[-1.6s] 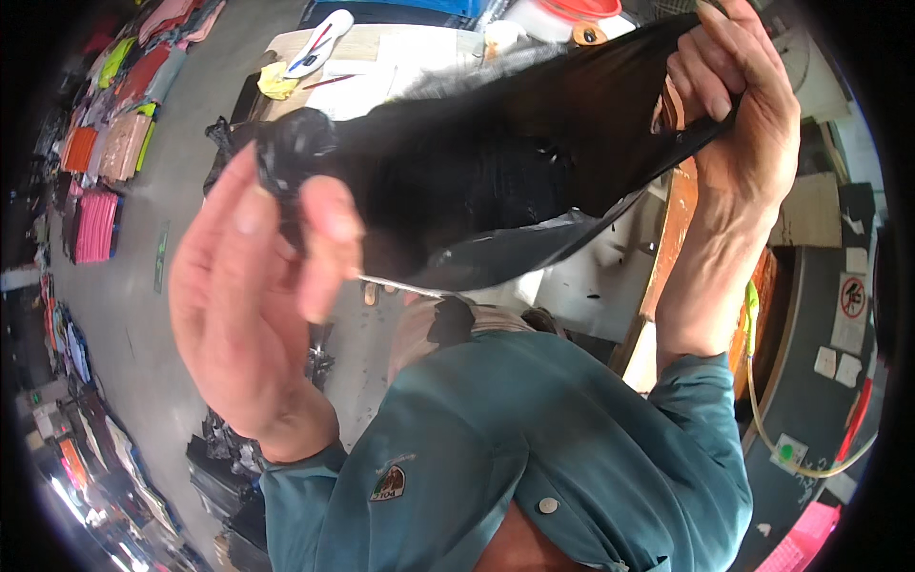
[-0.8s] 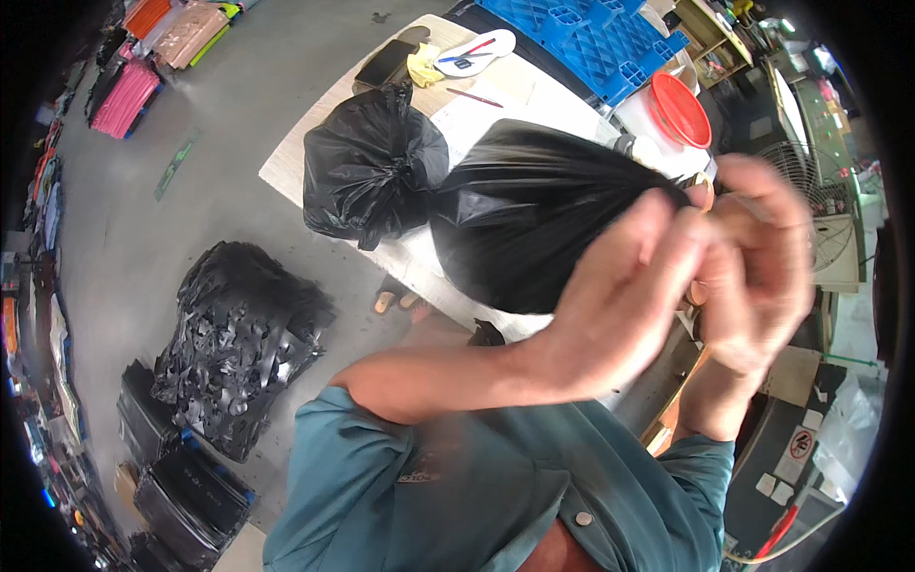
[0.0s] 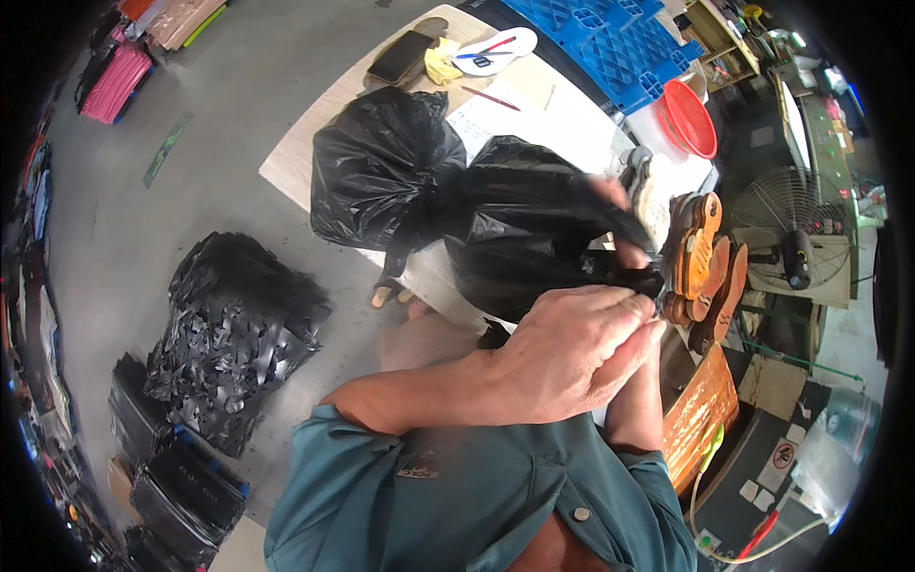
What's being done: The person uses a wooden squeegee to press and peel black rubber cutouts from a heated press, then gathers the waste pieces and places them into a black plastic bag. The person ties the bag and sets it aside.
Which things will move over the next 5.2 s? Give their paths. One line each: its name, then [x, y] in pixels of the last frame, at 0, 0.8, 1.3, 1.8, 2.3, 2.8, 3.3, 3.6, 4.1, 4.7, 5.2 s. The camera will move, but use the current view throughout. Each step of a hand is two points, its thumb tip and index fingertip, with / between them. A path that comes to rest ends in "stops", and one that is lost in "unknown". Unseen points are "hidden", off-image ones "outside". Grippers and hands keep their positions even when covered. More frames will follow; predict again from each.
black plastic bag, filled: [532, 229] [528, 224] [528, 220] [526, 247] [515, 236] [515, 222] [509, 227] stops
black plastic bag, filled: [383, 172] [390, 154] [394, 147] [372, 155] [373, 162] [359, 162] [368, 193] stops
left hand: [645, 335]/[646, 313] [430, 212]/[386, 157] [436, 131]/[447, 154] [539, 178]/[534, 173] [488, 200]/[488, 188] [471, 123]/[466, 145] [493, 186]/[491, 189] [498, 239]/[498, 213] [496, 232]/[501, 211] [488, 183]/[494, 172] [485, 204]/[483, 202]
right hand: [587, 270]/[598, 202] [630, 201]/[610, 234] [606, 206]/[600, 225] [498, 220]/[504, 195] [511, 195]/[517, 207] [581, 184]/[573, 212] [494, 127]/[486, 167] [478, 134]/[472, 159] [439, 221]/[422, 179] [486, 177]/[483, 153] [493, 190]/[502, 186]

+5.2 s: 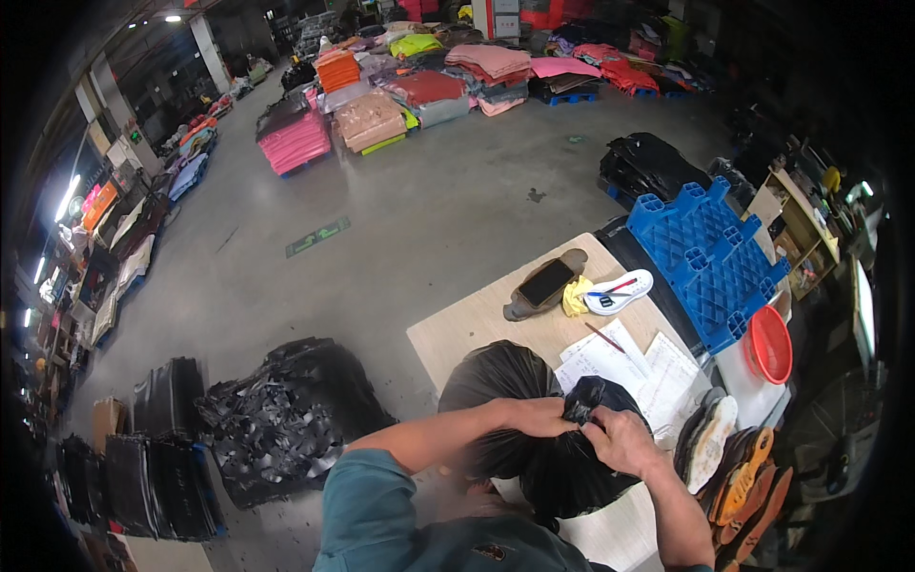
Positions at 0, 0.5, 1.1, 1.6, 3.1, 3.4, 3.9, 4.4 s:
left hand: [574, 430]/[573, 428] [585, 421]/[584, 435] [558, 453]/[574, 438] [570, 438]/[576, 431] [546, 472]/[550, 458] [539, 473]/[537, 466] [585, 396]/[587, 389] [568, 435]/[567, 426]
right hand: [584, 426]/[591, 423] [578, 432]/[576, 419] [588, 431]/[589, 418] [589, 410]/[580, 429] [582, 403]/[594, 409] [590, 399]/[595, 410] [559, 431]/[559, 424] [566, 416]/[563, 423]

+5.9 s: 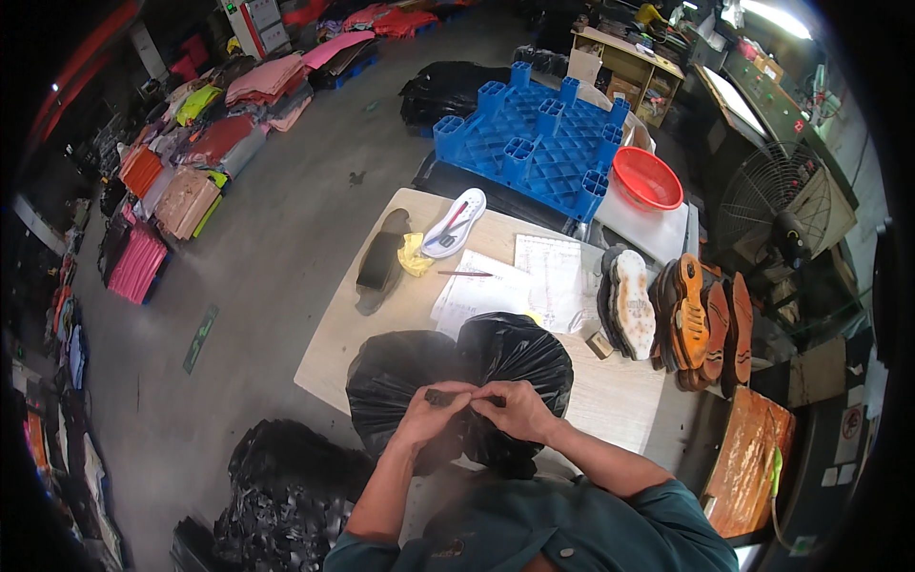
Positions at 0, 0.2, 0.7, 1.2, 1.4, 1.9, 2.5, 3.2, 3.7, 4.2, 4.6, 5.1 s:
black plastic bag, filled: [515, 379] [514, 378] [515, 378] [516, 380] [509, 385] [506, 387] [506, 389] [509, 381] [509, 378] [479, 403] [450, 451] [418, 462]
black plastic bag, filled: [405, 389] [405, 389] [405, 389] [403, 397] [399, 396] [400, 395] [401, 397] [406, 397] [407, 404] [401, 404] [387, 400] [356, 467]
left hand: [468, 394]/[472, 393] [469, 402]/[469, 395] [461, 398]/[462, 385] [463, 404]/[467, 377] [467, 396]/[468, 374] [469, 393]/[474, 380] [475, 404]/[481, 392] [449, 430]/[433, 408] [381, 436]/[367, 440] [381, 438]/[389, 437] [358, 432]/[367, 427] [344, 507]/[356, 489]
right hand: [474, 406]/[472, 398] [476, 406]/[470, 390] [462, 404]/[458, 383] [472, 385]/[465, 366] [481, 386]/[471, 366] [483, 386]/[475, 364] [479, 379]/[473, 368] [477, 400]/[467, 361] [475, 414]/[453, 374] [461, 409]/[431, 378] [451, 418]/[410, 376] [430, 498]/[386, 479]

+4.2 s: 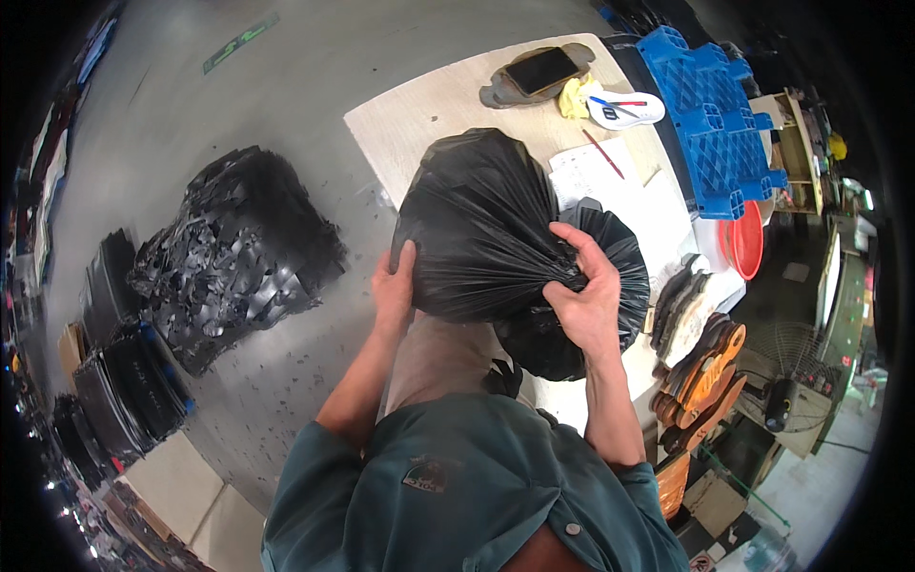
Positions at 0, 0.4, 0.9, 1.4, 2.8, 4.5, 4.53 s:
black plastic bag, filled: [579, 300] [541, 341] [518, 340] [406, 363] [351, 106] hidden hidden
black plastic bag, filled: [479, 229] [480, 217] [396, 281] [279, 373] [330, 160] [359, 164] [359, 164]
left hand: [406, 243]/[409, 245] [398, 224]/[402, 222] [313, 304]/[335, 285] [263, 402]/[282, 377] [260, 329]/[271, 336] [390, 255]/[401, 245] [405, 252]/[416, 239]
right hand: [553, 290]/[550, 233] [570, 305]/[567, 225] [485, 386]/[455, 335] [348, 440]/[301, 414] [351, 134]/[365, 124] [463, 308]/[467, 300] [486, 305]/[490, 298]

